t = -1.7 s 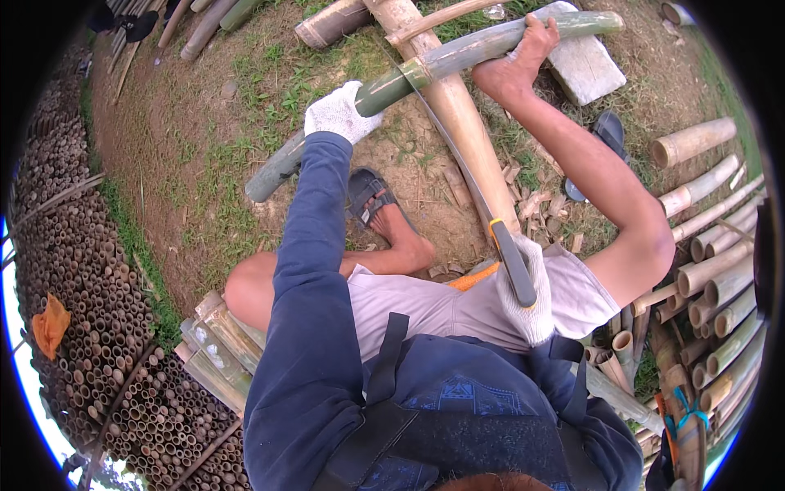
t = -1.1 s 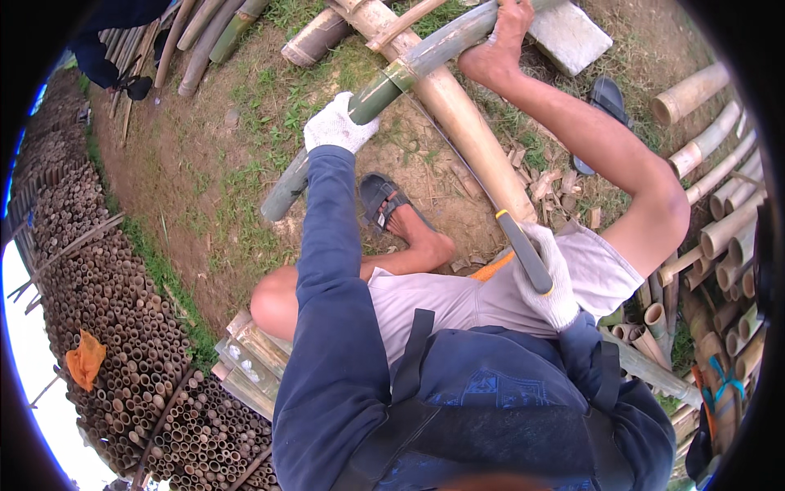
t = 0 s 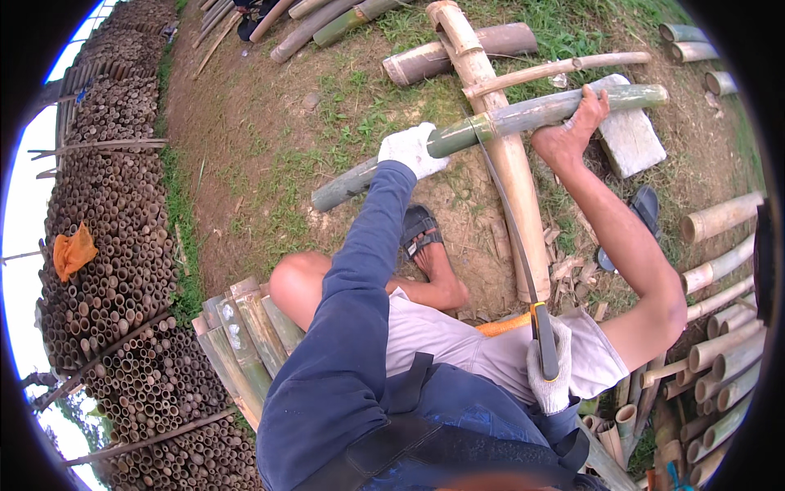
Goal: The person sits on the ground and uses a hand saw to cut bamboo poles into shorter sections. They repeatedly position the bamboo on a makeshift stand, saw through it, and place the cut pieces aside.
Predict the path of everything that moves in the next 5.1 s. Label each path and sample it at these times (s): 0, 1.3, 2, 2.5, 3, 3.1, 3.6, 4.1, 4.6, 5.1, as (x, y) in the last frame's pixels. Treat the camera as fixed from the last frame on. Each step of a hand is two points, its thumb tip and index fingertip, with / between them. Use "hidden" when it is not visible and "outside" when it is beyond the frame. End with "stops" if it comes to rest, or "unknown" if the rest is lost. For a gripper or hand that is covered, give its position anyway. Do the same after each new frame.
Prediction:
hand saw with yellow and black handle: (525, 264) (467, 172) (466, 178) stops
dark green bamboo section: (370, 176) (417, 147) (522, 166) (688, 441) outside outside (612, 488) stops
pale green bamboo section: (570, 104) (584, 109) (584, 109) (584, 109) (584, 109) (584, 109) (606, 133) (631, 176) (728, 252) (736, 250)
left hand: (447, 160)/(432, 139) (426, 163)/(410, 134) (519, 174)/(520, 100) unknown
right hand: (535, 342)/(548, 317) (472, 259)/(477, 225) (487, 230)/(545, 183) (689, 393)/(719, 348) (575, 490)/(581, 479) outside/(573, 486) (602, 383)/(624, 385) (569, 193)/(566, 185) (704, 235)/(704, 256) (680, 246)/(693, 249)

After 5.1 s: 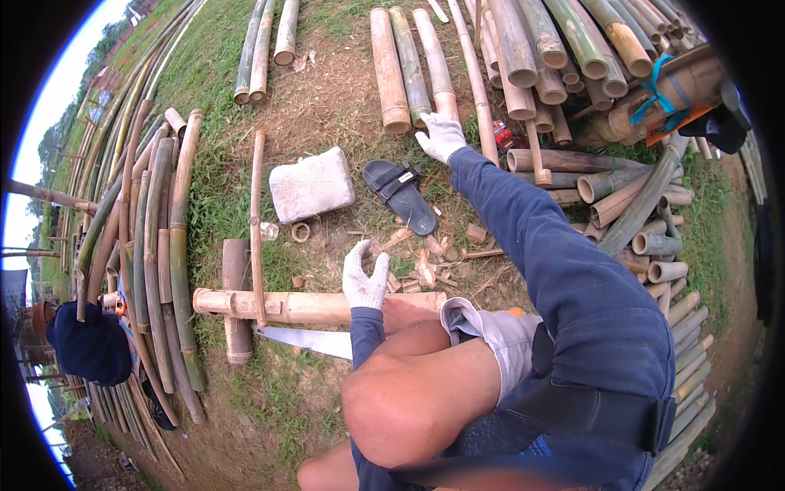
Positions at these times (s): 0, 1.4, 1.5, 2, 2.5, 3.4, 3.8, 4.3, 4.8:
long mottled green-brown bamboo pole: (564, 196) (555, 209) (560, 212) (597, 248) (533, 237) (442, 293) (399, 317) (336, 371) (325, 330)
left hand: (384, 256)/(366, 243) (382, 283)/(369, 267) (382, 282)/(369, 267) (423, 248)/(418, 228) (340, 245)/(332, 237) (221, 351)/(229, 337) (248, 385)/(256, 360) (265, 384)/(273, 373) (276, 407)/(286, 394)
right hand: (419, 136)/(424, 117) (528, 185)/(523, 186) (529, 192)/(523, 193) (511, 227)/(490, 228) (503, 234)/(483, 239) (422, 288)/(402, 307) (393, 303)/(377, 320) (385, 313)/(372, 320) (345, 299)/(338, 306)

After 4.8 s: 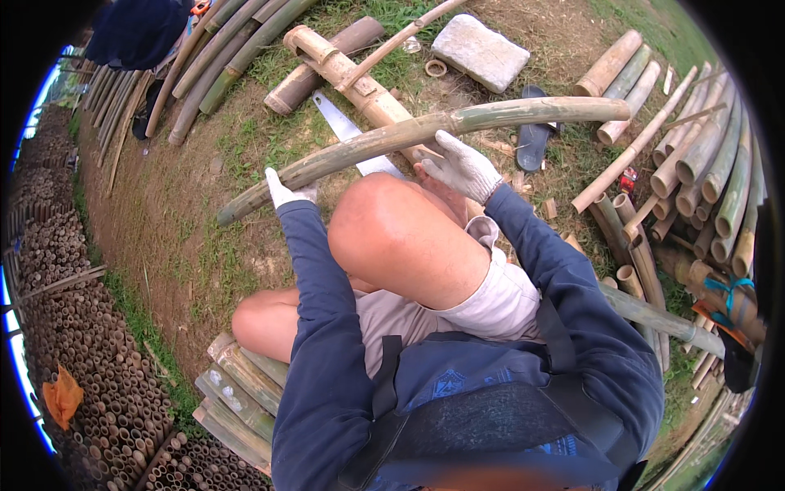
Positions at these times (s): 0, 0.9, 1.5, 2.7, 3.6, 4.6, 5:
hand saw with yellow and black handle: (372, 162) (372, 162) (372, 162) (372, 162) (386, 175) (507, 149) (374, 131)
long mottled green-brown bamboo pole: (423, 129) (402, 8) (361, 59) (370, 98) (386, 91) (372, 101) (373, 99)
left hand: (265, 168)/(282, 168) (318, 109)/(361, 116) (306, 128)/(244, 112) (321, 162)/(299, 149) (338, 154)/(320, 129) (341, 149)/(324, 130) (342, 147)/(323, 129)
right hand: (441, 134)/(425, 134) outside (400, 66)/(380, 35) (422, 225)/(419, 189) (420, 240)/(416, 228) (629, 291)/(613, 221) (387, 188)/(395, 166)

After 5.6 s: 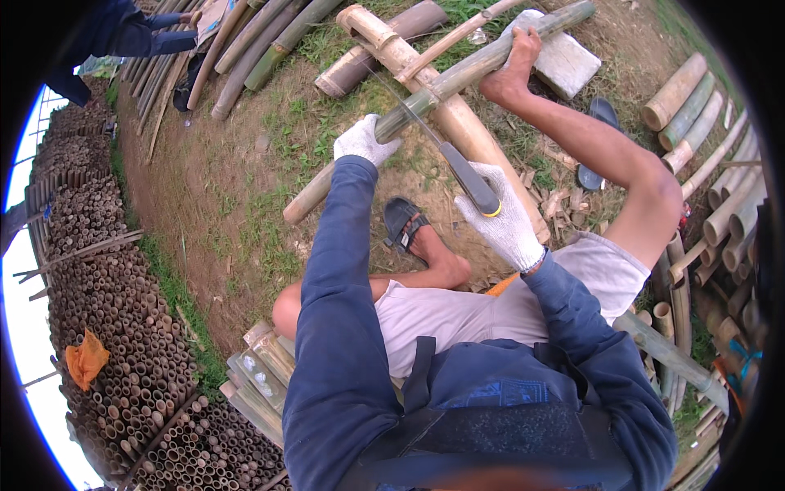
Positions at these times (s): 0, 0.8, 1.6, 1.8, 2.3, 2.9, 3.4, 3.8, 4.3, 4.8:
hand saw with yellow and black handle: (435, 137) (436, 136) (427, 141) (485, 206) (479, 197) (476, 189) (431, 135) (421, 124) (485, 202) (449, 155)
left hand: (398, 143)/(377, 120) (404, 132)/(387, 115) (399, 138)/(381, 124) (399, 137)/(383, 122) (399, 136)/(386, 125) (402, 138)/(387, 123) (405, 140)/(392, 128) (404, 138)/(389, 125) (401, 133)/(388, 121) (400, 133)/(385, 119)
right hand: (456, 204)/(468, 171) (457, 185)/(463, 155) (462, 204)/(464, 169) (520, 289)/(526, 249) (525, 284)/(525, 249) (526, 266)/(525, 239) (463, 193)/(464, 160) (456, 178)/(459, 142) (528, 289)/(532, 251) (486, 219)/(486, 185)

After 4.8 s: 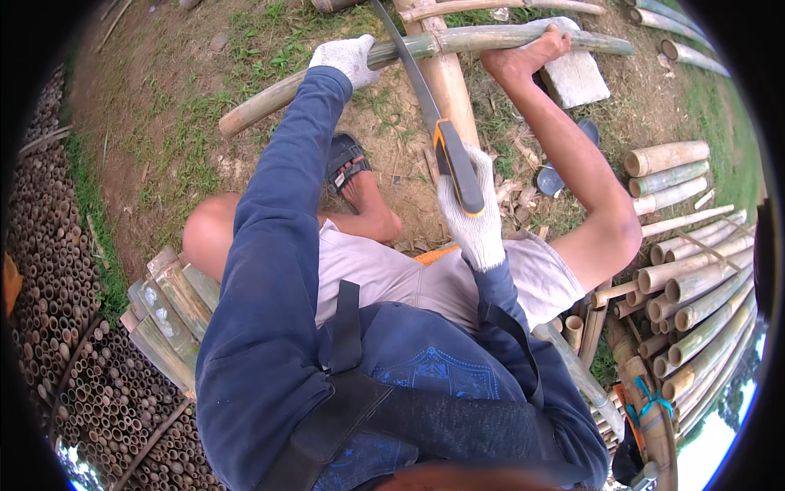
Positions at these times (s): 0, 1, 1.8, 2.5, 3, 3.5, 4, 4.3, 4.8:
hand saw with yellow and black handle: (429, 110) (457, 74) (470, 57) (471, 116) (466, 68) (463, 63) (457, 145) (471, 59) (504, 167)
long mottled green-brown bamboo pole: (435, 43) (429, 45) (426, 44) (432, 43) (433, 43) (430, 44) (430, 44) (433, 41) (503, 44)
left hand: (376, 68)/(366, 49) (378, 68)/(366, 51) (377, 69)/(363, 50) (377, 69)/(365, 48) (379, 68)/(370, 45) (377, 69)/(370, 46) (376, 72)/(369, 47) (368, 64)/(357, 40) (420, 31)/(406, 1)
right hand: (443, 189)/(458, 155) (433, 166)/(451, 132) (415, 139)/(427, 108) (442, 201)/(458, 165) (416, 132)/(429, 102) (418, 137)/(431, 105) (451, 239)/(465, 206) (396, 117)/(408, 85) (374, 159)/(404, 108)

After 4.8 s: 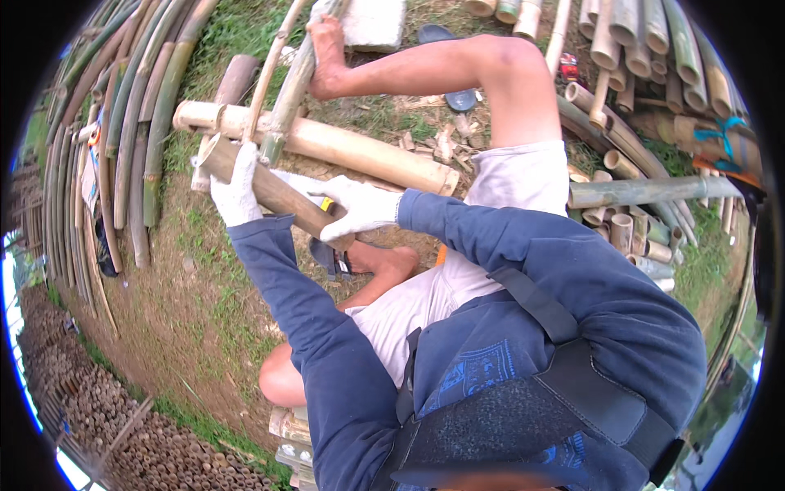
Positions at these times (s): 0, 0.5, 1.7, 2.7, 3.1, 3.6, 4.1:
long mottled green-brown bamboo pole: (294, 86) (297, 73) (330, 40) (286, 31) (312, 72) stops
short brown bamboo section: (276, 193) (466, 117) (654, 215) (654, 215) (654, 215) hidden hidden
left hand: (249, 150)/(227, 142) (258, 106)/(243, 111) (244, 126)/(179, 114) (287, 163)/(248, 156) (299, 179)/(271, 170) (299, 176)/(266, 164) (300, 177)/(272, 168)
right hand: (329, 238)/(312, 189) (469, 156)/(431, 118) (379, 111)/(388, 50) outside (336, 120)/(340, 111) (366, 149)/(367, 130) (251, 77)/(266, 68)

